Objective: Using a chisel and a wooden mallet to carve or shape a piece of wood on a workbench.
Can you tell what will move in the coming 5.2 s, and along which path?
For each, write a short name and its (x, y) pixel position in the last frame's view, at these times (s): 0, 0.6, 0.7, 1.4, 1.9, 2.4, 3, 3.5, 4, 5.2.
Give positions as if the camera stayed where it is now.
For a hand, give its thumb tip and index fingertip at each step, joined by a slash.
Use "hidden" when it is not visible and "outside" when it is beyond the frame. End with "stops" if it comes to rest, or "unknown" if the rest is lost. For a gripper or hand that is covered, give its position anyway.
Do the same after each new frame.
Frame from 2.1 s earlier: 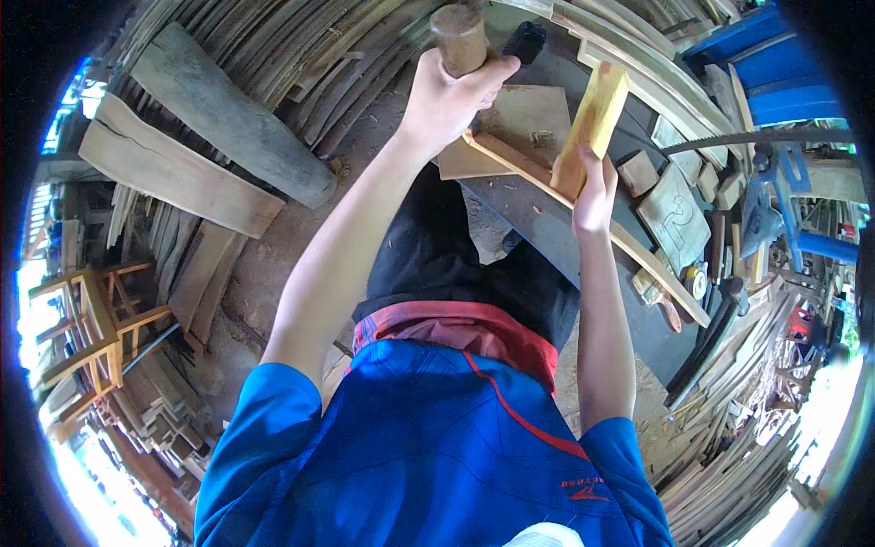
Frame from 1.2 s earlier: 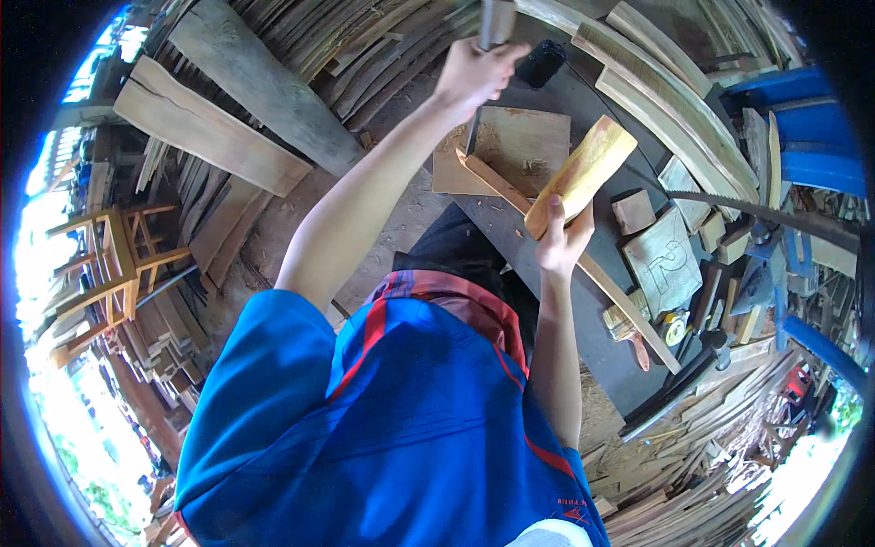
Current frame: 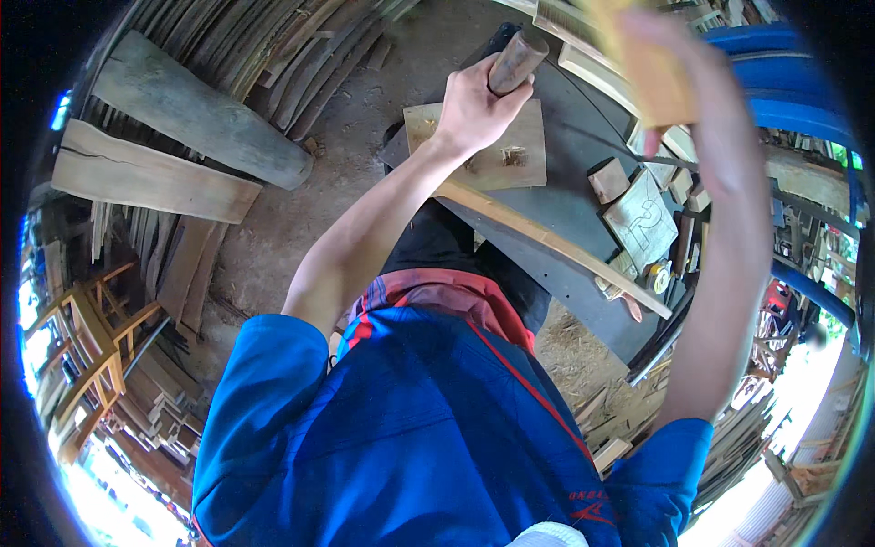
wooden-handled chisel: (503, 79) (314, 78) (322, 97) (408, 155) (318, 111) (394, 77) (402, 81) (405, 85) (407, 82) (346, 189)
yellowish wooden block mallet: (649, 62) (569, 212) (573, 218) (555, 203) (549, 213) (548, 211) (544, 212) (545, 210) (544, 209) (573, 202)
long narrow wooden strip: (561, 246) (561, 246) (561, 246) (540, 214) stops
left hand: (530, 82)/(514, 81) (361, 52)/(350, 84) (363, 87)/(353, 112) (430, 166)/(427, 138) (347, 80)/(338, 109) (438, 62)/(414, 88) (446, 63)/(429, 94) (449, 65)/(433, 92) (450, 67)/(431, 99) (367, 168)/(370, 172)
right hand: (663, 24)/(628, 35) (551, 245)/(578, 231) (557, 250)/(585, 237) (552, 240)/(581, 221) (550, 244)/(577, 226) (549, 242)/(575, 225) (548, 241)/(574, 226) (548, 239)/(575, 224) (547, 242)/(574, 225) (547, 232)/(581, 222)

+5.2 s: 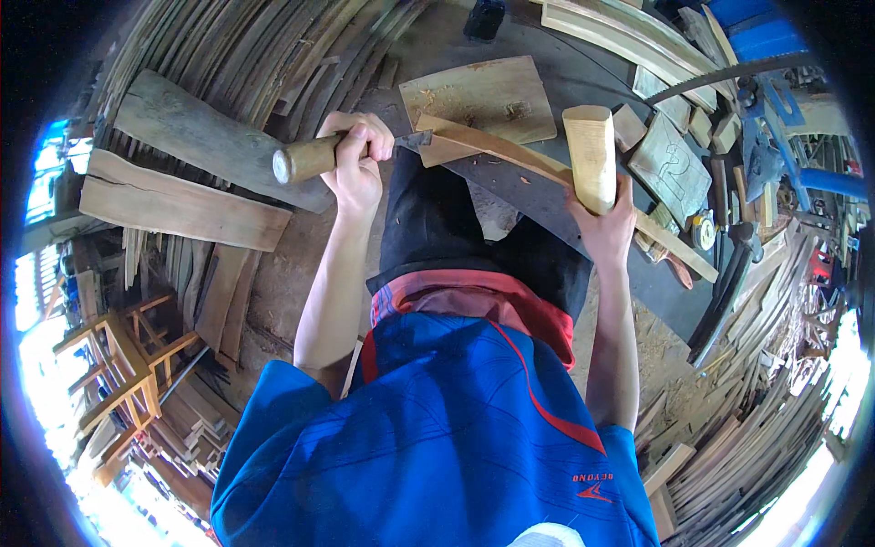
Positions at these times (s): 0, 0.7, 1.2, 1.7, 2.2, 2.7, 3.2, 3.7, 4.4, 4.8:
wooden-handled chisel: (342, 150) (343, 114) (342, 106) (352, 103) (376, 95) (379, 75) (375, 94) (393, 89) (405, 93) (436, 98)
yellowish wooden block mallet: (591, 157) (581, 154) (582, 155) (581, 154) (579, 157) (580, 154) (580, 156) (581, 153) (577, 152) (588, 131)
left hand: (359, 127)/(364, 132) (367, 85)/(365, 104) (358, 74)/(361, 97) (377, 75)/(365, 98) (412, 68)/(405, 84) (416, 51)/(413, 73) (414, 69)/(401, 80) (433, 70)/(417, 81) (440, 72)/(430, 99) (477, 88)/(460, 104)
right hand: (571, 193)/(604, 179) (567, 191)/(601, 173) (565, 193)/(601, 175) (566, 193)/(600, 174) (565, 193)/(600, 175) (564, 193)/(599, 175) (564, 193)/(599, 177) (566, 191)/(602, 175) (563, 191)/(598, 173) (577, 180)/(610, 158)

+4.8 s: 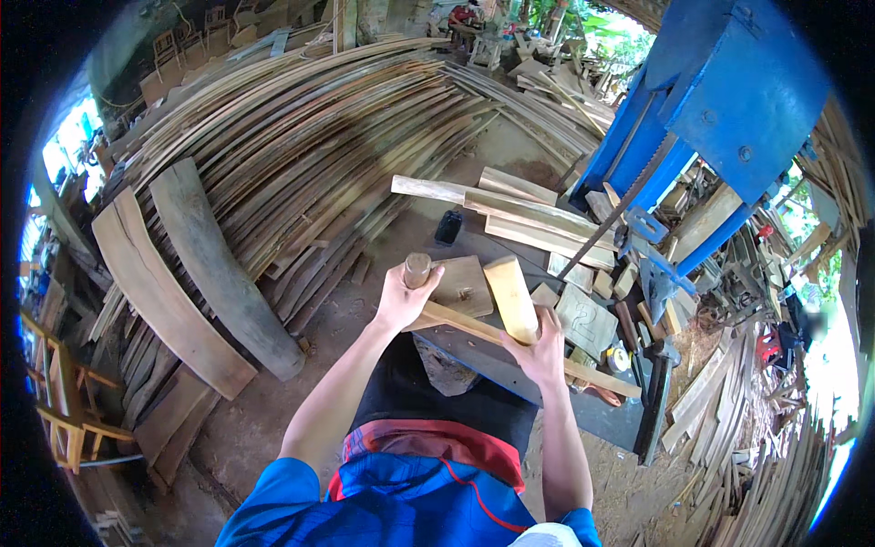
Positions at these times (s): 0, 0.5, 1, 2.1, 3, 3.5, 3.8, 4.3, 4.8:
wooden-handled chisel: (416, 276) (404, 274) (389, 254) (394, 264) (400, 270) (399, 270) (406, 276) (414, 273) (412, 272)
yellowish wooden block mallet: (511, 298) (484, 295) (530, 367) (543, 345) (537, 345) (535, 343) (517, 302) (478, 344) (482, 328)
long narrow wooden strip: (503, 338) (503, 338) (511, 356) (514, 355) (514, 355) (513, 354) (537, 395) stops
left hand: (442, 271)/(430, 283) (427, 269)/(417, 282) (415, 244)/(406, 250) (424, 263)/(413, 269) (431, 274)/(415, 282) (431, 274)/(415, 283) (436, 282)/(421, 286) (444, 279)/(427, 283) (441, 280)/(428, 282)
right hand: (506, 333)/(528, 314) (479, 339)/(504, 319) (518, 385)/(524, 376) (535, 363)/(538, 361) (528, 366)/(536, 360) (528, 364)/(537, 361) (507, 340)/(526, 328) (470, 374)/(483, 361) (475, 366)/(489, 351)

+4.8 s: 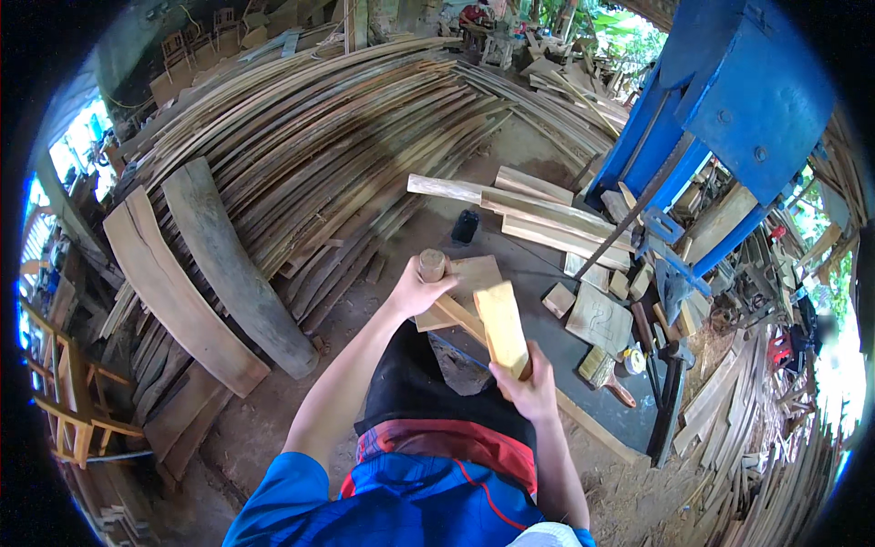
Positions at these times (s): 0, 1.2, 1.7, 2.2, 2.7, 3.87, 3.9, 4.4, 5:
wooden-handled chisel: (432, 271) (404, 269) (407, 275) (417, 277) (407, 273) (421, 269) (419, 272) (412, 273) (399, 267)
yellowish wooden block mallet: (502, 328) (577, 335) (576, 329) (560, 338) (529, 320) (459, 234) (448, 247) (446, 266) (446, 264)
long narrow wooden strip: (559, 399) (542, 350) (541, 345) (542, 349) (599, 386) stops
left hand: (461, 279)/(447, 280) (439, 270)/(423, 280) (440, 273)/(425, 282) (450, 276)/(430, 286) (441, 276)/(424, 285) (451, 272)/(447, 254) (452, 272)/(448, 254) (447, 276)/(442, 251) (457, 262)/(453, 253)
right hand: (494, 366)/(508, 351) (570, 348)/(566, 344) (569, 342)/(568, 336) (547, 357)/(555, 352) (517, 353)/(535, 338) (471, 305)/(501, 251) (466, 306)/(495, 253) (454, 316)/(483, 278) (461, 307)/(491, 268)

